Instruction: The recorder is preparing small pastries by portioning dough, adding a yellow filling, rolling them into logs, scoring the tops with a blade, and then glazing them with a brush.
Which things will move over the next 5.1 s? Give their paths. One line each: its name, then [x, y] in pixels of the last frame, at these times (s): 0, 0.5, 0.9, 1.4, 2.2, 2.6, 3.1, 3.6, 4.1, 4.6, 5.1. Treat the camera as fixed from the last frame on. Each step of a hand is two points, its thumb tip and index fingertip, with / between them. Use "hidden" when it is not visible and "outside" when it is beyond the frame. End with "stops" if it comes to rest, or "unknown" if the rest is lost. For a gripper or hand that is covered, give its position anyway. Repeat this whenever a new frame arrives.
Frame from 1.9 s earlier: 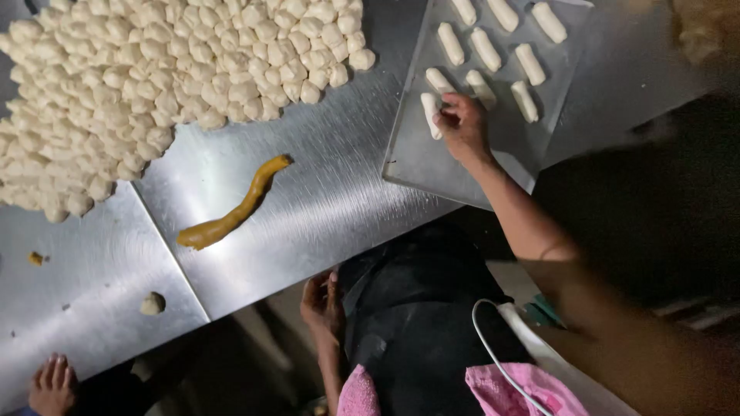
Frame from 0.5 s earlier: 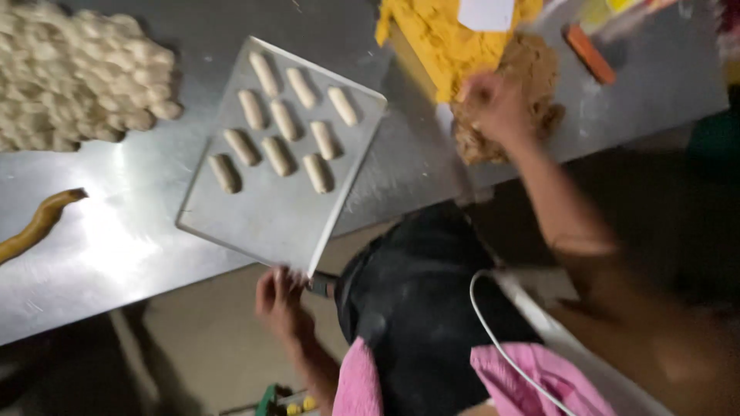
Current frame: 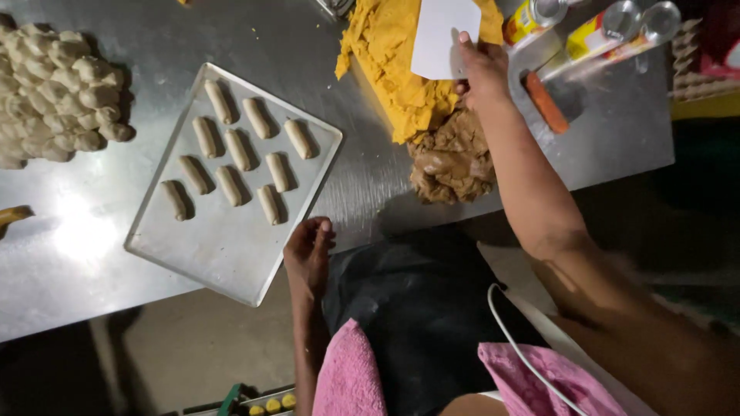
white plastic dough scraper: [444, 38] [455, 8] [491, 19] [395, 18] [304, 18] [340, 39] [335, 5] [324, 16] [323, 40] [356, 23] [336, 53]
large chunk of yellow filling: hidden hidden hidden hidden [295, 9] [294, 36] [294, 30] [277, 39] [276, 53] [218, 61] [197, 65]
left hand: [326, 224]/[328, 225] [333, 82]/[316, 68] [354, 47]/[333, 31] [343, 37]/[312, 31] [304, 29]/[315, 36] [308, 26]/[306, 41] [297, 23]/[312, 30] [276, 49]/[317, 40] [283, 55]/[316, 46] [244, 91]/[272, 68] [230, 86]/[262, 58]
right hand: [466, 35]/[476, 46] [473, 17]/[479, 7] [513, 46]/[521, 21] [424, 27]/outside [326, 66]/[335, 46] [375, 40]/[390, 26] [357, 31]/[363, 9] [356, 60]/[367, 44] [343, 66]/[351, 46] [398, 34]/[414, 17] [381, 63]/[386, 51]

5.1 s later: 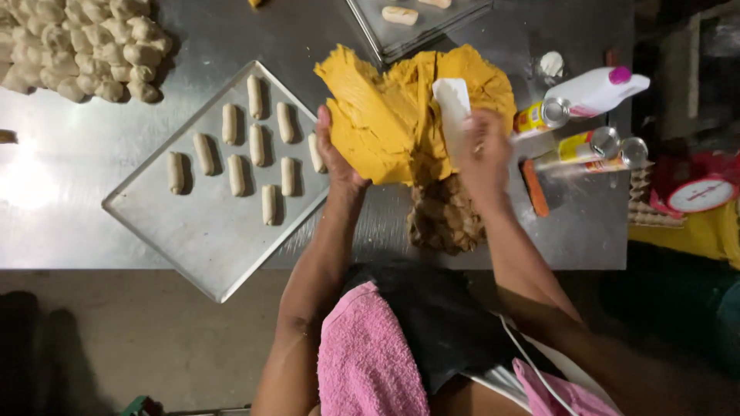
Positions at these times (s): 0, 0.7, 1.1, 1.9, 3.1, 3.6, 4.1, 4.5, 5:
white plastic dough scraper: [453, 118] [433, 121] [433, 121] hidden hidden hidden hidden hidden hidden
large chunk of yellow filling: [368, 118] [279, 166] [266, 167] [270, 192] outside stops
white dough piece: hidden hidden hidden hidden hidden hidden outside [251, 145] [217, 180]
left hand: [319, 110]/[356, 91] [247, 161]/[272, 137] [266, 163]/[291, 141] [249, 185]/[275, 160] outside [201, 39]/[188, 24] outside [240, 156]/[244, 137] [208, 180]/[203, 171]
right hand: [465, 124]/[471, 114] [384, 119]/[374, 103] [282, 191]/[275, 166] [276, 220]/[272, 169] [339, 182]/[341, 163] [342, 191]/[343, 173] [364, 202]/[366, 189] [298, 113]/[297, 90] [285, 111]/[284, 107]

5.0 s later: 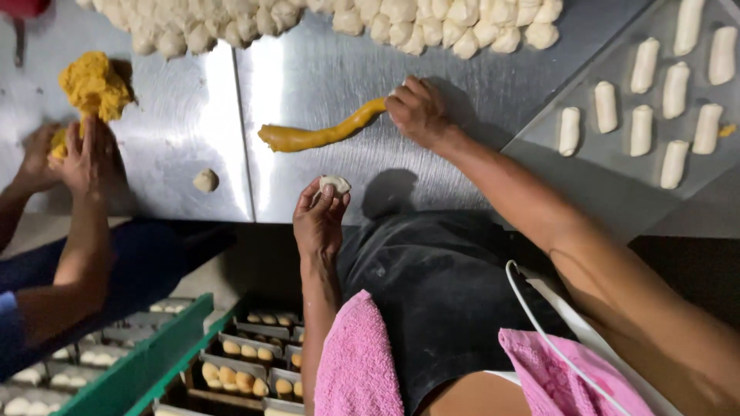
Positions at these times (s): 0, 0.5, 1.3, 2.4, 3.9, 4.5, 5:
white dough piece: [334, 186] [448, 136] [496, 149] [527, 154] [500, 154] [445, 150] [425, 149]
small bit of yellow filling: hidden [478, 147] [496, 152] hidden hidden hidden hidden
left hand: [327, 188]/[323, 179] [448, 147]/[446, 132] [488, 143]/[487, 133] [474, 155]/[482, 142] [488, 156]/[487, 143] [433, 156]/[435, 141] [418, 161]/[415, 149]
right hand: [391, 109]/[389, 106] [483, 161]/[483, 136] [502, 163]/[503, 146] [507, 107]/[535, 69] [505, 161]/[501, 146] [452, 154]/[445, 142] [428, 162]/[427, 147]

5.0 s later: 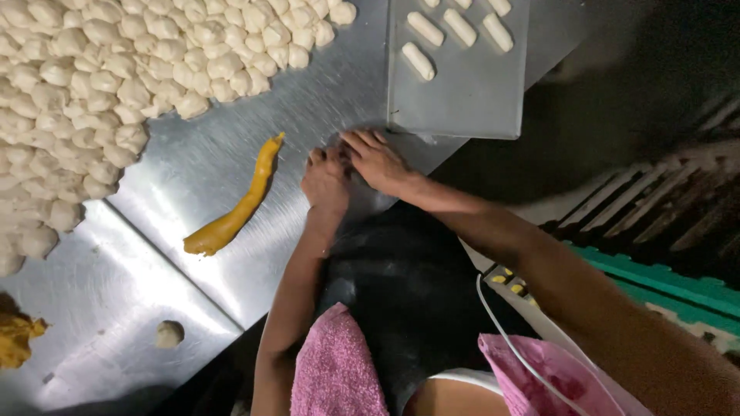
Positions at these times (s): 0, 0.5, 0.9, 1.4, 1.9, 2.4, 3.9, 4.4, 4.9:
white dough piece: [346, 153] [386, 154] [419, 156] [481, 133] [512, 104] [533, 98] [562, 78] stops
white dough piece: hidden hidden hidden hidden hidden [378, 38] [293, 200] [305, 170] [391, 123]
small bit of yellow filling: hidden hidden hidden hidden hidden hidden [372, 88] [387, 98] [400, 124]
left hand: [343, 166]/[337, 155] [359, 169]/[349, 162] [364, 169]/[355, 166] [382, 168]/[374, 162] [386, 166]/[380, 159] [387, 61]/[382, 40] [293, 199]/[287, 188] [304, 178]/[301, 166] [399, 130]/[398, 115]
right hand: [355, 163]/[349, 150] [397, 84]/[434, 35] [422, 175]/[422, 148] [491, 133]/[473, 113] [506, 112]/[521, 96] [537, 116]/[546, 102] [370, 103]/[363, 78] [394, 104]/[384, 92] [408, 118]/[399, 100]

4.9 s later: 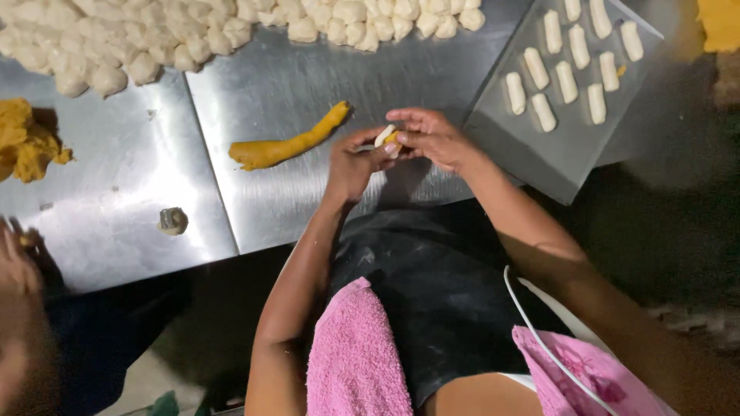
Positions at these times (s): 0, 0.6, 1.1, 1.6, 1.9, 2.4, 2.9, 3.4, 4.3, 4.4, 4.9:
white dough piece: [384, 136] [396, 127] [410, 137] [425, 141] [425, 131] [418, 132] [419, 133] [413, 133] [412, 86] [400, 110] [485, 132]
left hand: [391, 144]/[391, 130] [392, 133]/[390, 132] [382, 158]/[384, 144] [416, 140]/[416, 128] [419, 137]/[415, 124] [412, 146]/[408, 126] [411, 141]/[403, 127] [403, 142]/[401, 125] [346, 176]/[338, 175] [343, 175]/[336, 175] [407, 167]/[399, 163]
right hand: [400, 134]/[393, 116] [404, 135]/[402, 130] [387, 96]/[405, 68] [425, 129]/[420, 119] [427, 134]/[427, 127] [422, 139]/[418, 130] [419, 141]/[414, 127] [419, 139]/[410, 127] [386, 87]/[420, 40] [380, 133]/[402, 86] [490, 133]/[480, 125]

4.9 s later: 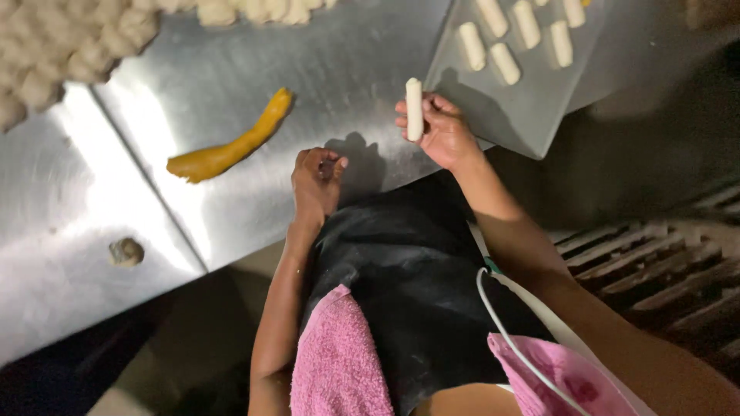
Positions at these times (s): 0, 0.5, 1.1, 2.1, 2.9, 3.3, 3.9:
white dough piece: [414, 110] [445, 114] [428, 111] stops
white dough piece: hidden hidden [212, 10] [188, 224] [301, 129] [345, 125] [350, 125]
small bit of yellow filling: hidden hidden hidden [224, 115] [314, 128] [345, 129] [347, 118]
left hand: [343, 161]/[334, 157] [344, 160]/[333, 157] [242, 26]/[231, 12] [177, 224]/[172, 209] [312, 141]/[307, 124] [333, 126]/[328, 119] [339, 148]/[347, 132]
right hand: [426, 104]/[415, 95] [446, 114]/[451, 99] [462, 130]/[473, 112] [235, 124]/[218, 112] [327, 133]/[318, 116] [352, 127]/[349, 114] [353, 112]/[354, 105]

